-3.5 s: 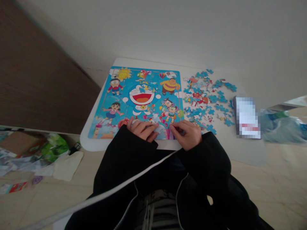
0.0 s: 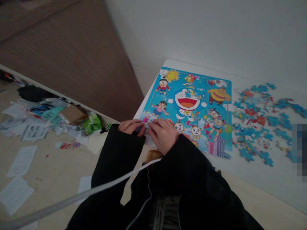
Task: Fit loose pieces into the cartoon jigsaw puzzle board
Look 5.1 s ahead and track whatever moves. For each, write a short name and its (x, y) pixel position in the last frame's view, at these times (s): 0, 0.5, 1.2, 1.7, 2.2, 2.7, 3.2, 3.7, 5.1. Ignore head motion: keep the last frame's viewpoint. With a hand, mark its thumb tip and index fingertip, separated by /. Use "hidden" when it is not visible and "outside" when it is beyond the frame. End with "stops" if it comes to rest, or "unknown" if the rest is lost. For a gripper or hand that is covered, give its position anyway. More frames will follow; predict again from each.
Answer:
pale blue and pink puzzle piece: (146, 125) (146, 121) (147, 122) (146, 121) (145, 120) (146, 120) (145, 119) (145, 118) (141, 115)
left hand: (144, 125)/(143, 123) (143, 126)/(145, 124) (145, 132)/(147, 128) (144, 132)/(146, 126) (146, 132)/(146, 126) (147, 131)/(146, 127) (149, 130)/(146, 126) (149, 131)/(146, 127) (138, 126)/(143, 116)
right hand: (150, 127)/(147, 126) (150, 126)/(147, 120) (151, 126)/(149, 118) (151, 127)/(147, 118) (158, 116)/(157, 103) (153, 118)/(159, 99) (153, 119)/(157, 104) (153, 119)/(153, 112) (144, 129)/(150, 116)

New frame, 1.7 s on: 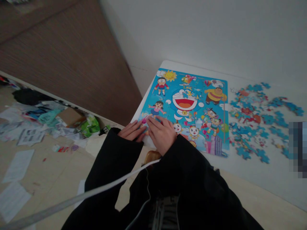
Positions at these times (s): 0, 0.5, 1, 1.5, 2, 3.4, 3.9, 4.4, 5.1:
pale blue and pink puzzle piece: (145, 122) (144, 121) (144, 121) (144, 120) (144, 120) (139, 116) (140, 116) (141, 119) (144, 119)
left hand: (142, 133)/(144, 127) (144, 133)/(145, 128) (146, 132)/(144, 128) (147, 131)/(144, 128) (147, 132)/(144, 128) (137, 128)/(142, 117) (135, 125)/(140, 118) (137, 124)/(139, 120) (140, 126)/(140, 119)
right hand: (149, 128)/(145, 119) (155, 117)/(155, 104) (151, 119)/(157, 100) (151, 121)/(155, 105) (151, 120)/(151, 113) (142, 130)/(148, 117) (145, 128)/(148, 117) (151, 123)/(151, 113) (153, 122)/(149, 117)

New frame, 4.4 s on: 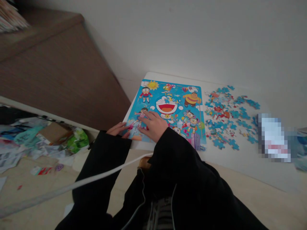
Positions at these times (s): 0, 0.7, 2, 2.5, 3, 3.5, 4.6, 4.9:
blue puzzle piece with dark markings: hidden hidden hidden (220, 123) (154, 97) (142, 102) stops
left hand: (126, 131)/(128, 127) (128, 132)/(129, 125) (131, 133)/(136, 126) (135, 133)/(135, 126) (142, 104)/(137, 107) (140, 103)/(140, 101) stops
right hand: (138, 127)/(138, 119) (140, 127)/(137, 122) (211, 127)/(209, 121) (218, 125)/(217, 119) (151, 101)/(149, 98) (146, 103)/(143, 100) (150, 106)/(147, 97) (154, 102)/(152, 95)

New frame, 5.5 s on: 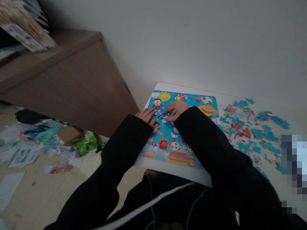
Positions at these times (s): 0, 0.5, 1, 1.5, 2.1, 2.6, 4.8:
left hand: (154, 119)/(155, 110) (154, 119)/(155, 115) (155, 120)/(156, 115) (155, 121)/(157, 115) (152, 117)/(152, 112) (158, 121)/(160, 110) (149, 116)/(148, 109)
right hand: (165, 119)/(162, 114) (164, 119)/(161, 113) (164, 118)/(161, 113) (162, 118)/(161, 113) (162, 115)/(163, 114) outside/(287, 113) outside

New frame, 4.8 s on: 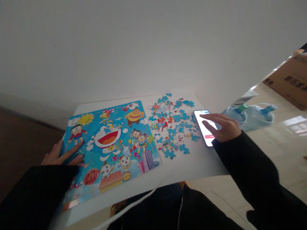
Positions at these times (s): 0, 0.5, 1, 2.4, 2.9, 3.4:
right hand: (203, 121)/(199, 116) (168, 103)/(163, 99) (172, 97)/(167, 95) (171, 102)/(165, 97) (194, 138)/(188, 135) (188, 129)/(182, 123)

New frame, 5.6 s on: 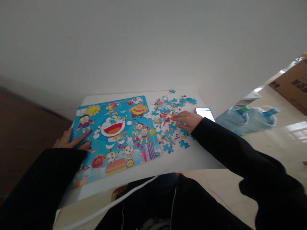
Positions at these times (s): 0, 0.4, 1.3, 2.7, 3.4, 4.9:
right hand: (175, 125)/(169, 119) (175, 112)/(170, 107) (164, 107)/(162, 102) (180, 113)/(177, 110) (178, 115)/(177, 111) (175, 109)/(176, 108)

